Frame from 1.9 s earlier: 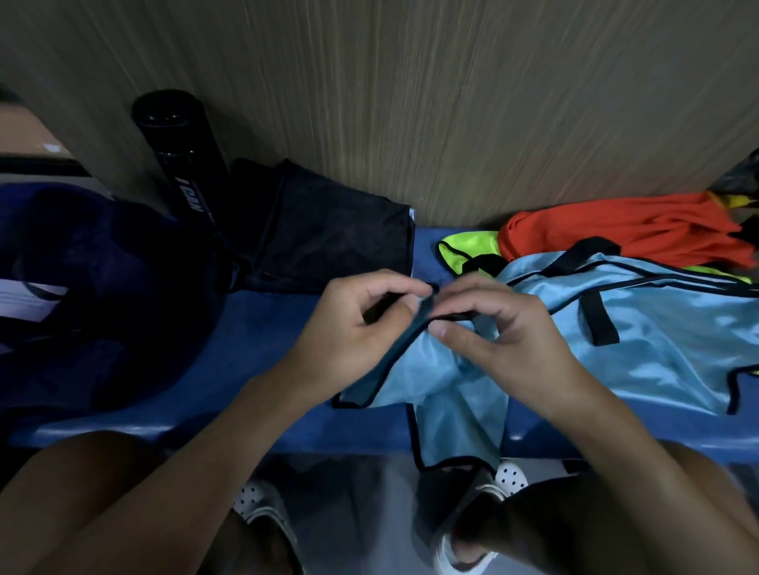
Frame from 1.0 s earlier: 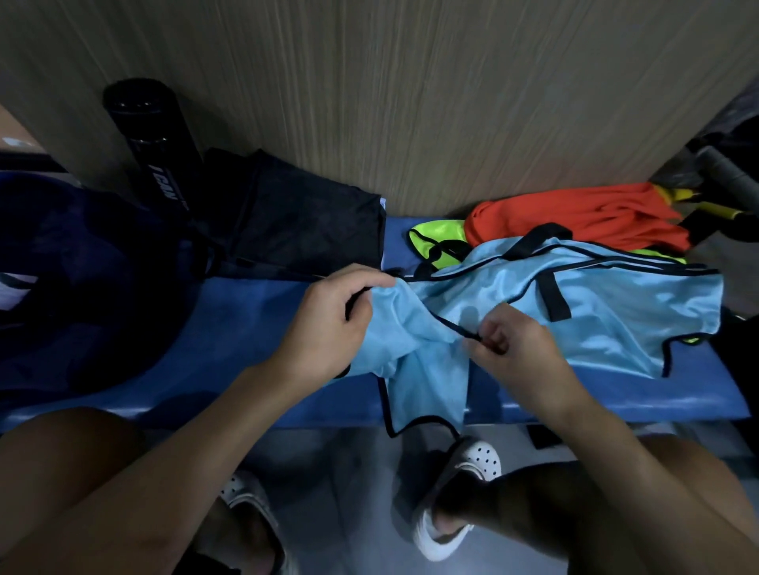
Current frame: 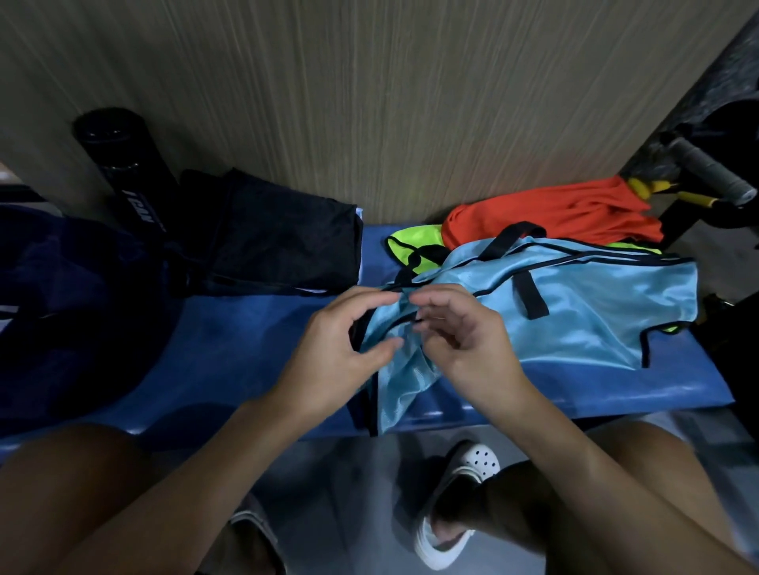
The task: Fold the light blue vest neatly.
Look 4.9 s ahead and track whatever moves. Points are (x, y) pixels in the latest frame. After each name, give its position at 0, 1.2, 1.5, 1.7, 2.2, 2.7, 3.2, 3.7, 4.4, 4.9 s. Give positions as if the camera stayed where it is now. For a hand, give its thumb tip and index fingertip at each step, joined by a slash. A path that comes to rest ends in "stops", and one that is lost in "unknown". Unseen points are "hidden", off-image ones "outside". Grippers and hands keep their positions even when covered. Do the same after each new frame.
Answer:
light blue vest with black trim: (528, 322) (512, 318) (522, 317) (527, 318) (512, 316) (423, 395) (394, 391) (397, 371) (390, 361) (406, 362)
left hand: (400, 339)/(400, 295) (361, 304)/(361, 307) (371, 318)/(353, 322) (367, 315)/(358, 320) (323, 295)/(342, 291) (265, 301)/(263, 283) (211, 325)/(211, 300) (281, 361)/(280, 317) (300, 353)/(298, 309) (366, 354)/(367, 327)
right hand: (422, 333)/(407, 303) (431, 328)/(416, 326) (451, 334)/(436, 332) (453, 333)/(439, 328) (409, 296)/(391, 292) (278, 269)/(264, 265) (336, 339)/(326, 314) (393, 304)/(385, 299) (414, 338)/(424, 330) (466, 327)/(480, 328)

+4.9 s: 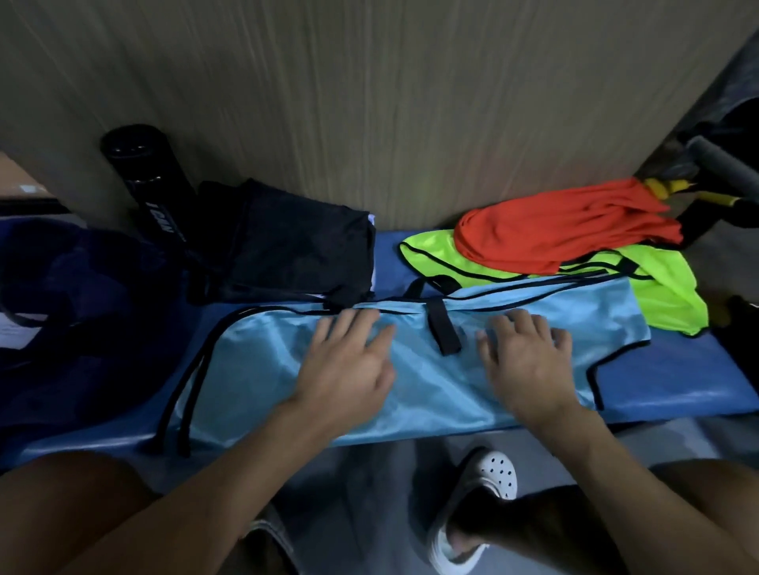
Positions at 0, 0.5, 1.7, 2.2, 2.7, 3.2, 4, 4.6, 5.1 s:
light blue vest with black trim: (421, 368) (446, 393) (482, 368) (465, 369) (470, 372) (474, 358) (409, 375) (429, 385) (421, 388)
left hand: (382, 359)/(383, 332) (482, 328)/(459, 308) (602, 290)/(624, 280) (579, 267)/(605, 251) (601, 295)/(601, 259) (621, 301)/(642, 302) (453, 289)/(468, 296) (498, 329)/(517, 302) (486, 325)/(494, 300)
right hand: (482, 332)/(495, 333) (556, 331)/(558, 306) (636, 315)/(641, 320) (619, 317)/(622, 301) (631, 318)/(652, 321) (640, 331)/(636, 316) (517, 372)/(509, 353) (548, 354)/(548, 337) (543, 349)/(546, 318)

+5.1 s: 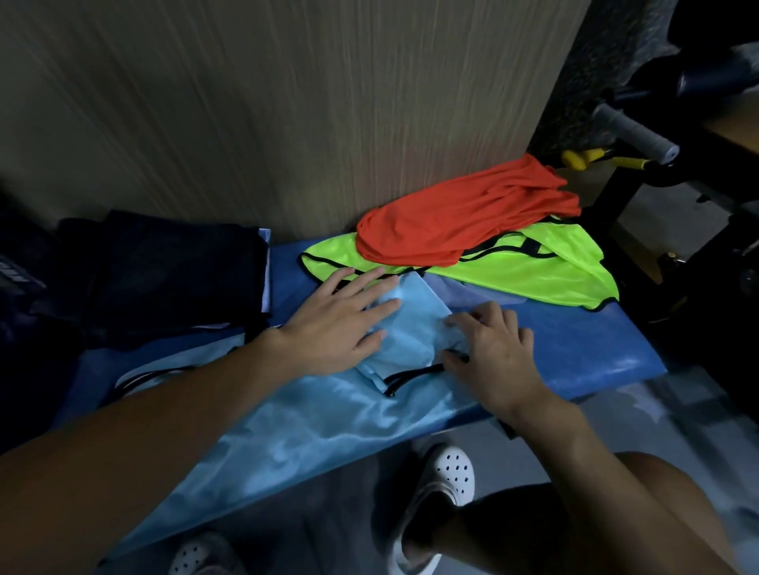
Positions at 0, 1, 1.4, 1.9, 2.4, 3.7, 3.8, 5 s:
light blue vest with black trim: (320, 409) (249, 430) (203, 453) (219, 429) (306, 407) (299, 415) (301, 409) (357, 332)
left hand: (382, 331)/(393, 301) (116, 508)/(74, 532) (39, 525)/outside (81, 485)/(12, 458) (280, 438)/(267, 400) (360, 333)/(395, 309) (363, 332)/(382, 312) (272, 313)/(312, 286)
right hand: (441, 347)/(443, 314) (128, 404)/(115, 364) (86, 391)/(73, 395) (187, 323)/(175, 320) (309, 337)/(292, 331) (401, 369)/(424, 383) (408, 367)/(429, 382) (310, 418)/(314, 392)

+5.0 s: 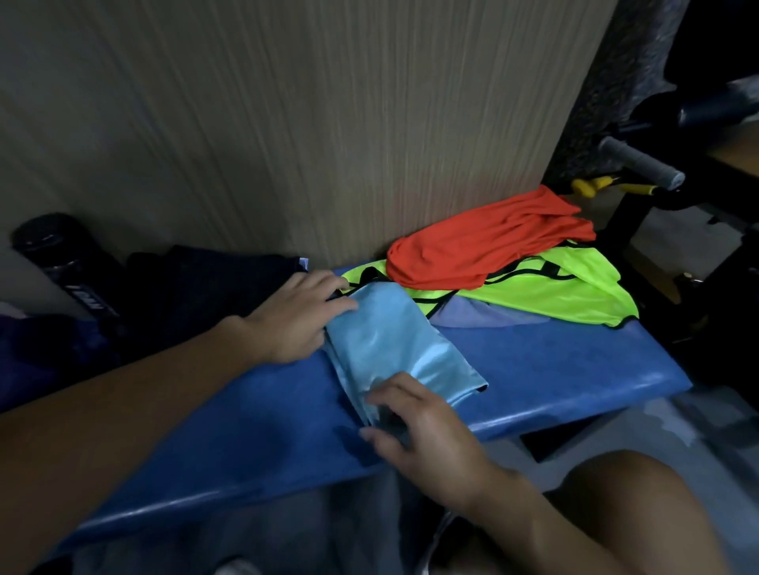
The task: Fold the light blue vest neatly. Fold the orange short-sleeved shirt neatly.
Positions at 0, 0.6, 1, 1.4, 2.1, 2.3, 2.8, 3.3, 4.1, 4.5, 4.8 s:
light blue vest with black trim: (397, 350) (401, 383) (410, 389) (407, 392) (400, 406) (386, 408) (229, 314) (218, 295) (198, 290) stops
orange short-sleeved shirt: (486, 238) (486, 238) (486, 238) (486, 238) (486, 238) (486, 238) (486, 238) (486, 238) (486, 238) (490, 243) (502, 243)
left hand: (316, 334)/(352, 309) (365, 344)/(351, 341) (386, 380)/(387, 336) (377, 352)/(372, 321) (369, 377)/(372, 329) (352, 374)/(355, 326) (199, 282)/(188, 230) (199, 285)/(200, 269) (348, 280)/(354, 261) (400, 269)/(403, 263) (419, 239)/(421, 242)
right hand: (362, 427)/(363, 404) (424, 373)/(431, 377) (418, 404)/(435, 374) (440, 371)/(460, 338) (430, 387)/(440, 319) (429, 382)/(426, 315) (279, 291)/(288, 212) (238, 270)/(253, 233) (408, 291)/(415, 285) (448, 281)/(445, 280) (485, 271)/(479, 262)

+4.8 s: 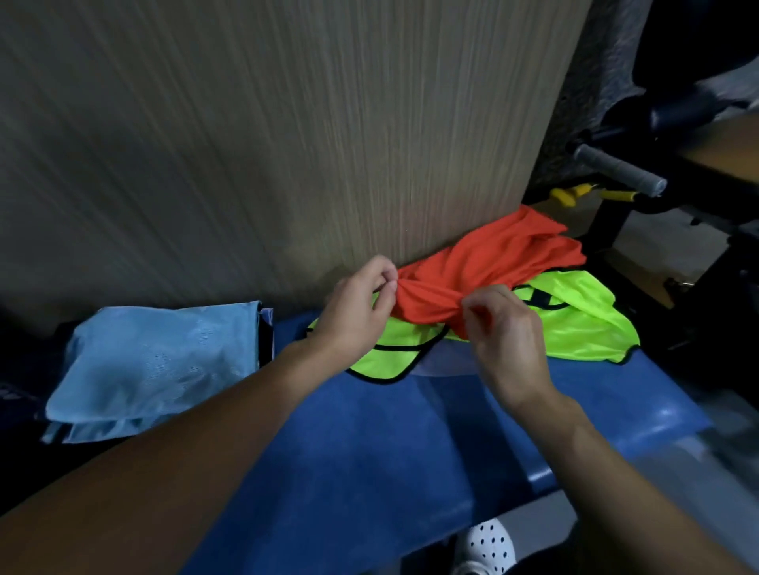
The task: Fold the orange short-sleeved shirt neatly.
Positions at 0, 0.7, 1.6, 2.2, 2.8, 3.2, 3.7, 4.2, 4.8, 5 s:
orange short-sleeved shirt: (486, 268) (379, 402) (308, 514) (267, 474) (265, 492) (297, 553) (261, 558) (258, 528) (273, 519) (281, 516)
left hand: (392, 283)/(394, 287) (242, 295)/(224, 264) (212, 566)/(211, 459) outside outside (103, 497)/(114, 474) outside/(120, 351) outside/(47, 479) outside/(1, 393) outside
right hand: (471, 314)/(462, 305) (435, 275)/(418, 280) (230, 380)/(222, 452) (271, 510)/(297, 540) (267, 524)/outside (63, 491)/(98, 517) (114, 464)/outside (173, 515)/(176, 553) (420, 420)/(339, 421) (404, 370)/(347, 373)

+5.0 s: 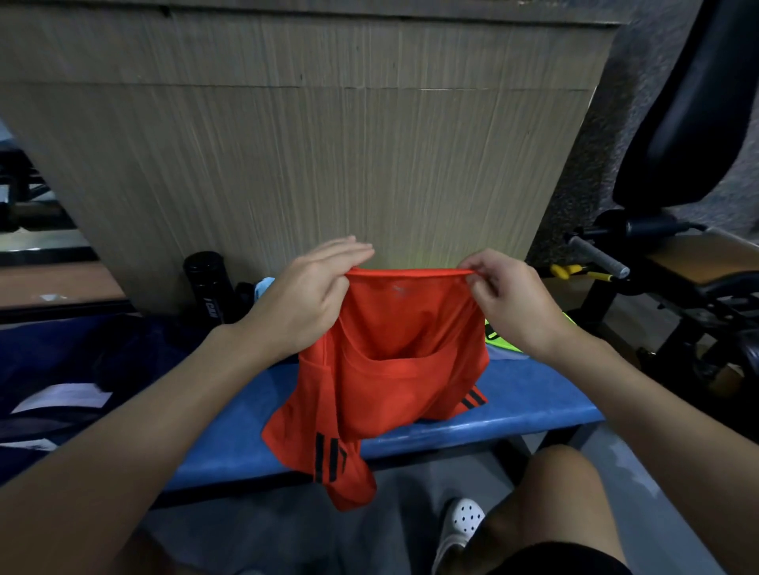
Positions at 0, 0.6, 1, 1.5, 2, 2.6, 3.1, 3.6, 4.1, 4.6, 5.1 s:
orange short-sleeved shirt: (382, 379) (384, 366) (387, 371) (402, 377) (436, 419) (402, 397) (410, 384) (390, 405) (387, 401) (395, 398) (424, 395)
left hand: (334, 273)/(368, 251) (317, 264)/(340, 271) (322, 252)/(306, 284) (340, 301)/(339, 303) (323, 266)/(329, 307) (312, 252)/(287, 288) (356, 251)/(310, 288) (403, 275)/(374, 303) (400, 299)/(388, 317) (390, 323)/(393, 310) (381, 330)/(379, 327)
right hand: (472, 278)/(457, 276) (486, 261)/(481, 276) (498, 290)/(486, 295) (540, 248)/(530, 274) (538, 267)/(522, 300) (510, 258)/(507, 271) (471, 256)/(483, 282) (411, 263)/(429, 280) (420, 281)/(413, 256) (406, 292)/(413, 292) (415, 274)/(414, 271)

